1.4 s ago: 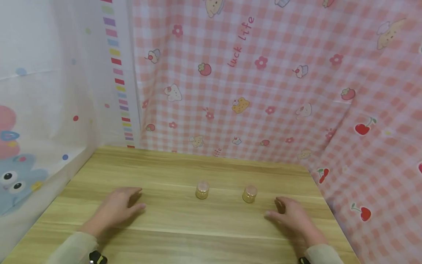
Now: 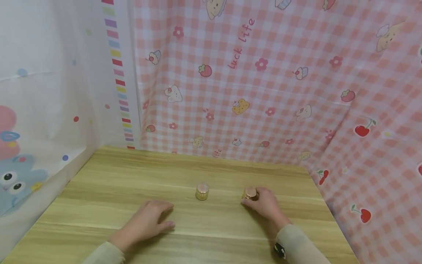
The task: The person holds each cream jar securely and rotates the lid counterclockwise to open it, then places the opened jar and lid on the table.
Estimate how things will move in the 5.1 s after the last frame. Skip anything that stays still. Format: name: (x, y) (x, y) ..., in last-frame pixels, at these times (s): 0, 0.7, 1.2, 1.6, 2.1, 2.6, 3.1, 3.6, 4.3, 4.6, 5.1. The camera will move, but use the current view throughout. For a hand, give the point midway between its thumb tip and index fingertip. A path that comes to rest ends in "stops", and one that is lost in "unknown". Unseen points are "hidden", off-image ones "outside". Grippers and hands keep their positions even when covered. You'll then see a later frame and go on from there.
small gold cream jar: (249, 197) (249, 196) (238, 204) (222, 211) (220, 215) stops
gold lid with white lining: (251, 192) (250, 192) (236, 200) (219, 206) (214, 211) stops
left hand: (174, 211) (178, 213) (193, 209) (209, 203) (213, 207) (215, 207) (213, 206) (212, 207) (212, 206) (212, 206) (213, 209)
right hand: (244, 197) (244, 195) (232, 202) (216, 210) (210, 215) stops

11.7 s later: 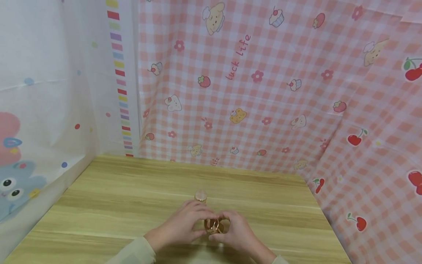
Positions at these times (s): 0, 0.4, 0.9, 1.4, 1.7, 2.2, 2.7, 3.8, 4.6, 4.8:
small gold cream jar: (219, 228) (219, 228) (219, 228) (219, 229) (219, 229) (223, 225) (239, 219) (250, 208) stops
gold lid with white lining: (213, 224) (213, 224) (214, 225) (213, 226) (212, 225) (206, 223) (205, 223) (229, 213) (235, 209) (235, 209)
left hand: (212, 221) (213, 220) (213, 221) (213, 223) (213, 222) (206, 219) (205, 219) (231, 211) (233, 206) (233, 204)
right hand: (210, 225) (210, 224) (210, 224) (210, 226) (211, 226) (219, 222) (234, 216) (246, 205) stops

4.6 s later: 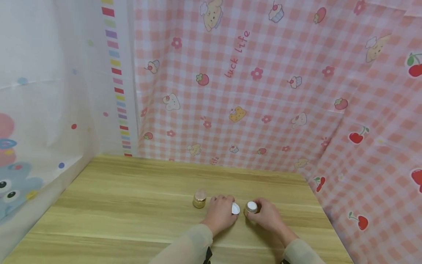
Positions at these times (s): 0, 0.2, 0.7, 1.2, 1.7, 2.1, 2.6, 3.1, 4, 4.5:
small gold cream jar: (199, 202) (199, 202) (199, 202) (199, 202) (199, 202) (199, 202) (199, 202) (198, 200) (194, 214) (192, 218)
gold lid with white lining: (200, 196) (200, 196) (200, 196) (200, 196) (200, 196) (200, 196) (200, 196) (200, 195) (202, 212) (199, 216)
left hand: (233, 205) (233, 204) (230, 207) (204, 227) (186, 215) (194, 202) (198, 198) (200, 196) (198, 211) (197, 216)
right hand: (247, 206) (247, 207) (247, 206) (253, 207) (229, 214) (213, 209) (205, 201) (206, 200) (196, 212) (199, 212)

